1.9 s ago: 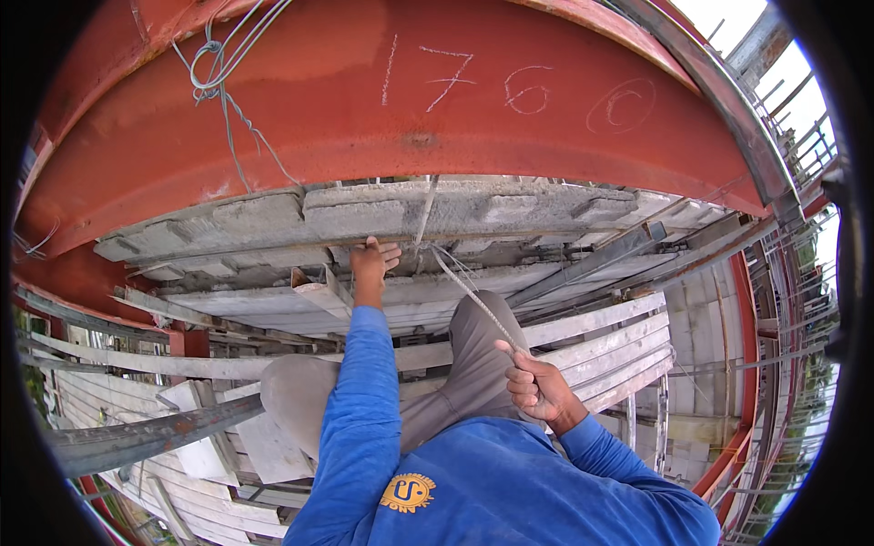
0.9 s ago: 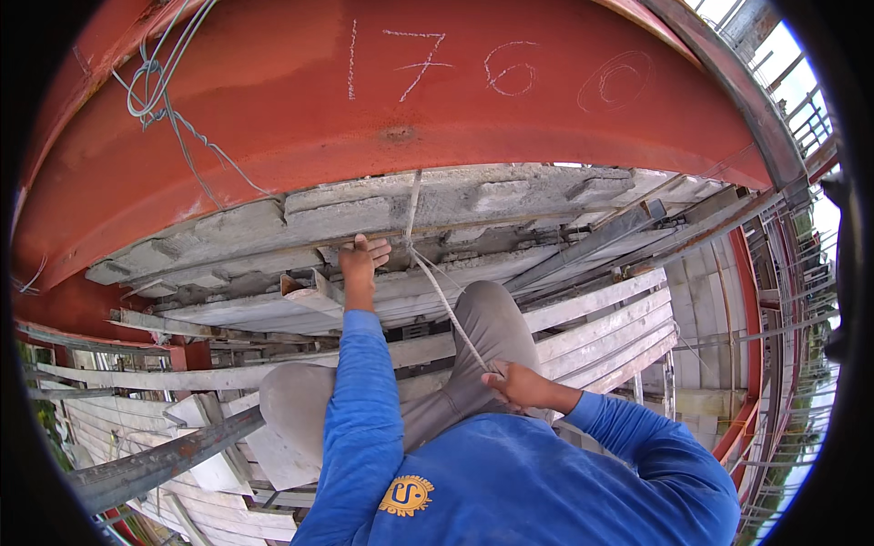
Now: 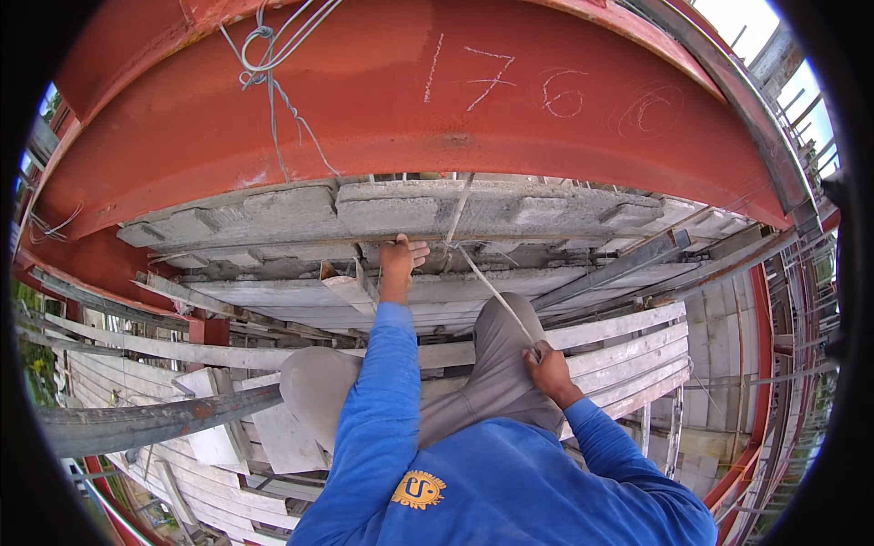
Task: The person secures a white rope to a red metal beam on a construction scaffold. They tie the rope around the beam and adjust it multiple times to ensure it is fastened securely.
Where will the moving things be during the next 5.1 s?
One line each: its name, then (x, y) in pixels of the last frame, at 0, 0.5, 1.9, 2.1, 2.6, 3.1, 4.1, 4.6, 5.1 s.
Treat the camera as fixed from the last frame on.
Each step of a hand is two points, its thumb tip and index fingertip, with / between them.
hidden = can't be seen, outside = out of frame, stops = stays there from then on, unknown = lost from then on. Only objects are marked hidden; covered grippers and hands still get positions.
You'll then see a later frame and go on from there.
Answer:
hooked metal tying rod: (500, 299) (528, 291) (516, 288) (521, 287) (512, 289) (501, 322) (544, 307) hidden hidden
left hand: (401, 234)/(411, 239) (420, 224)/(434, 234) (446, 253)/(433, 243) (452, 254)/(439, 237) (468, 240)/(444, 240) (446, 251)/(438, 236) (462, 253)/(438, 240) unknown
right hand: (525, 352)/(537, 356) (568, 334)/(557, 331) (564, 327)/(556, 336) (563, 322)/(564, 331) (541, 329)/(553, 336) (520, 356)/(517, 370) (549, 366)/(551, 376) (520, 368)/(529, 375) (506, 368)/(513, 376)

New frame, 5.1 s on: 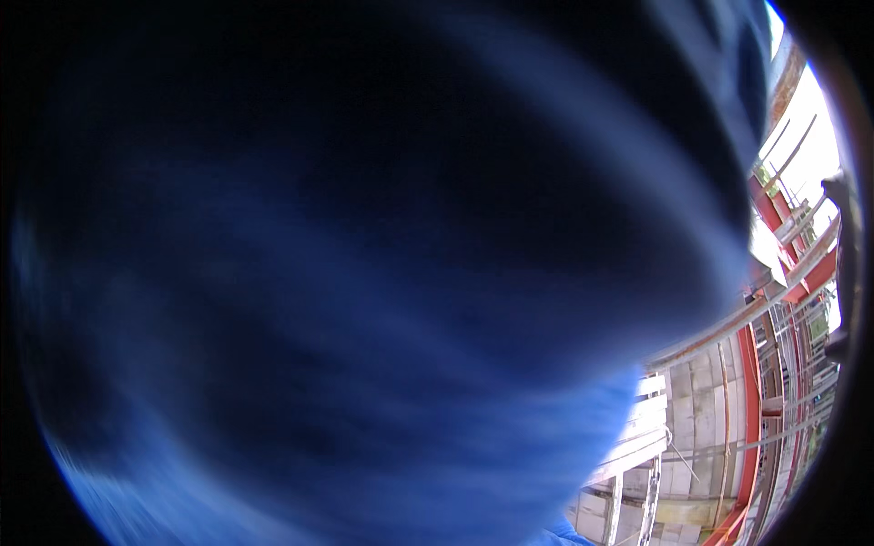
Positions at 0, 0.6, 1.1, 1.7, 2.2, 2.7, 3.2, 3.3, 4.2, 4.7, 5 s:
hooked metal tying rod: hidden (435, 367) (428, 364) (436, 363) (534, 352) (463, 222) (306, 295) (267, 328) (285, 303) (291, 316) (293, 327)
thin metal tie wire: hidden (711, 164) (712, 168) (701, 106) (395, 21) (340, 367) hidden hidden hidden hidden hidden
left hand: (778, 67)/(775, 72) (680, 128)/(684, 121) (688, 133)/(684, 124) outside (181, 186)/(225, 174) (305, 381)/(303, 376) (333, 362)/(311, 324) (322, 371)/(298, 330) (309, 345)/(295, 331) (297, 335)/(302, 336) (301, 348)/(305, 349)
right hand: (468, 423)/(476, 432) (452, 418)/(458, 422) (445, 415)/(452, 419) (453, 413)/(459, 416) (515, 408)/(515, 410) (467, 363)/(462, 344) (365, 391)/(363, 385) (350, 398)/(348, 390) (332, 379)/(339, 386) (330, 371)/(335, 371) (345, 380)/(340, 367)

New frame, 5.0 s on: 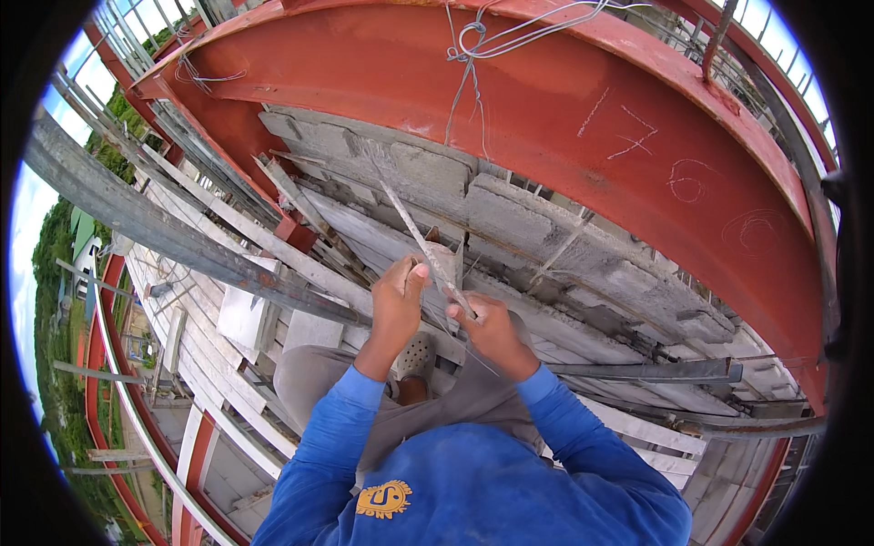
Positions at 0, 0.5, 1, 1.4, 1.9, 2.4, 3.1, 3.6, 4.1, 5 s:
hooked metal tying rod: (419, 240) (446, 278) (472, 298) (515, 255) (551, 257) (646, 282) (562, 291) (564, 374) (553, 365) (552, 371)
thin metal tie wire: hidden (456, 326) (484, 361) (483, 378) (505, 369) (546, 350) (542, 313) (529, 276) (531, 282) (532, 290)
left hand: (421, 263)/(423, 266) (461, 300)/(457, 289) (482, 345)/(478, 345) (500, 343)/(495, 356) (512, 351)/(507, 367) (544, 349)/(527, 353) (520, 319)/(525, 321) (515, 279)/(524, 276) stops
right hand: (449, 309)/(449, 295) (462, 348)/(456, 351) (498, 361)/(496, 352) (509, 349)/(497, 339) (522, 357)/(512, 348) (559, 350)/(554, 343) (562, 344)/(574, 333) (558, 410)/(560, 396) (560, 390)/(555, 376) (555, 396)/(554, 380)

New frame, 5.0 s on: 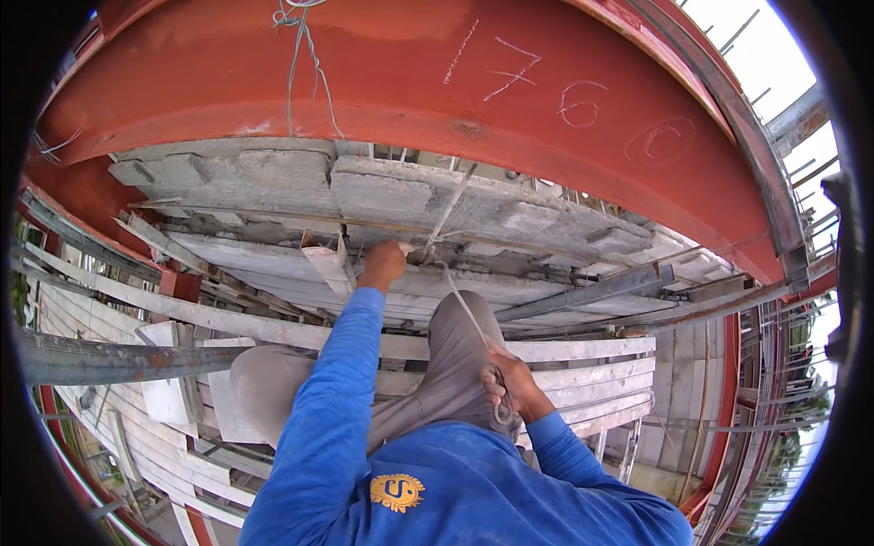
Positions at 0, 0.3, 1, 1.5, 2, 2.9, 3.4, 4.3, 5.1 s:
hooked metal tying rod: (478, 329) (470, 329) (465, 327) (467, 322) (458, 318) (499, 298) (508, 278) (476, 320) (488, 319)
left hand: (403, 252)/(408, 249) (410, 257)/(413, 253) (439, 266)/(445, 262) (438, 261)/(448, 257) (429, 256)/(449, 254) (452, 243)/(456, 249) (454, 257)/(457, 260) (439, 252)/(441, 255) (454, 240)/(459, 243)
right hand: (492, 353)/(483, 337) (483, 353)/(473, 337) (473, 348)/(466, 334) (478, 355)/(481, 326) (474, 372)/(469, 336) (527, 337)/(526, 322) (544, 310)/(548, 299) (501, 374)/(500, 343) (510, 361)/(519, 358)

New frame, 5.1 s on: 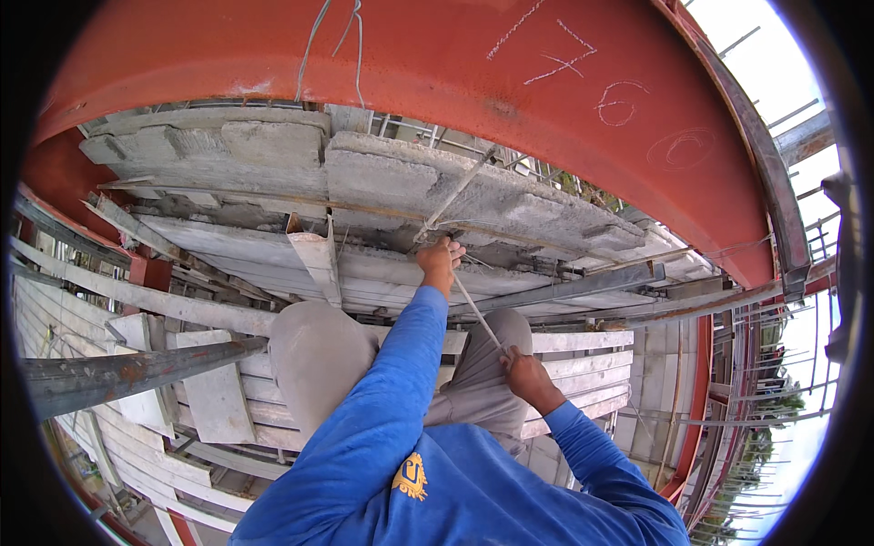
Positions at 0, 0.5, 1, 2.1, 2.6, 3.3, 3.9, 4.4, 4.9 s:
hooked metal tying rod: (481, 318) (483, 313) (499, 290) (458, 330) (459, 322) (475, 319) (484, 309) (475, 296) (490, 299)
thin metal tie wire: (427, 236) (427, 242) (427, 246) (418, 256) (413, 255) (413, 238) (424, 239) (415, 232) (424, 233)
left hand: (447, 235)/(452, 238) (449, 250)/(449, 253) (435, 248)/(438, 254) (420, 265)/(425, 272) (402, 274)/(401, 277) (393, 230)/(395, 226) (418, 236)/(407, 221) (420, 241)/(405, 222) (426, 245)/(418, 233)
right hand: (503, 361)/(511, 358) (504, 362)/(510, 362) (538, 328)/(531, 319) (486, 366)/(463, 364) (483, 375)/(483, 360) (500, 380)/(496, 369) (504, 366)/(494, 362) (503, 348)/(492, 348) (521, 343)/(519, 354)

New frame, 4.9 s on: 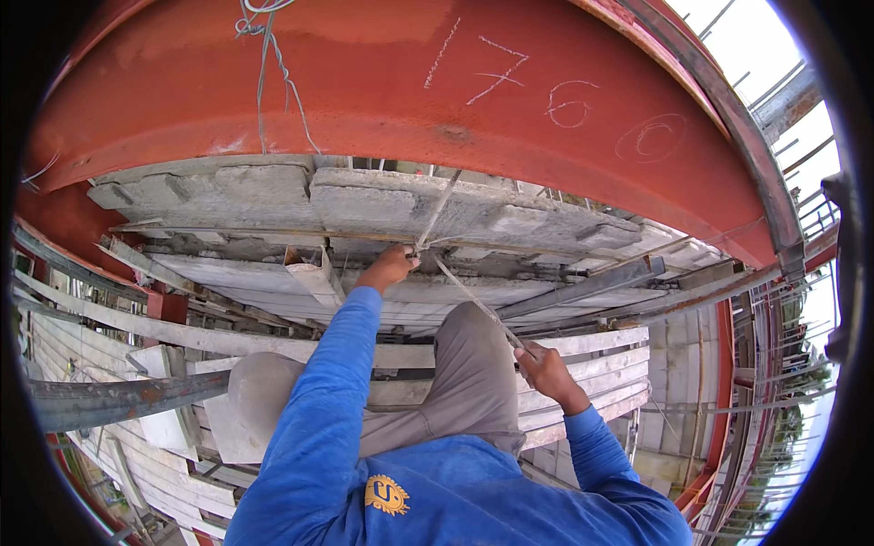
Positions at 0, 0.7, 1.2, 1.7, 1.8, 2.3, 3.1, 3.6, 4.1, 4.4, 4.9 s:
hooked metal tying rod: (483, 308) (487, 302) (490, 301) (491, 303) (487, 300) (498, 304) (509, 270) (508, 276) (497, 304) (499, 305) (507, 291)
left hand: (419, 262)/(412, 251) (416, 262)/(415, 252) (420, 263)/(418, 252) (402, 262)/(401, 260) (402, 263)/(400, 262) (413, 266)/(419, 269) (434, 254)/(441, 252) stops
right hand: (517, 349)/(518, 360) (527, 345)/(525, 352) (525, 334)/(523, 347) (523, 346)/(529, 360) (524, 343)/(528, 358) (534, 343)/(525, 344) (565, 288)/(549, 280) (556, 303)/(548, 287) (536, 352)/(533, 324) (534, 351)/(532, 324) (548, 320)/(541, 304)

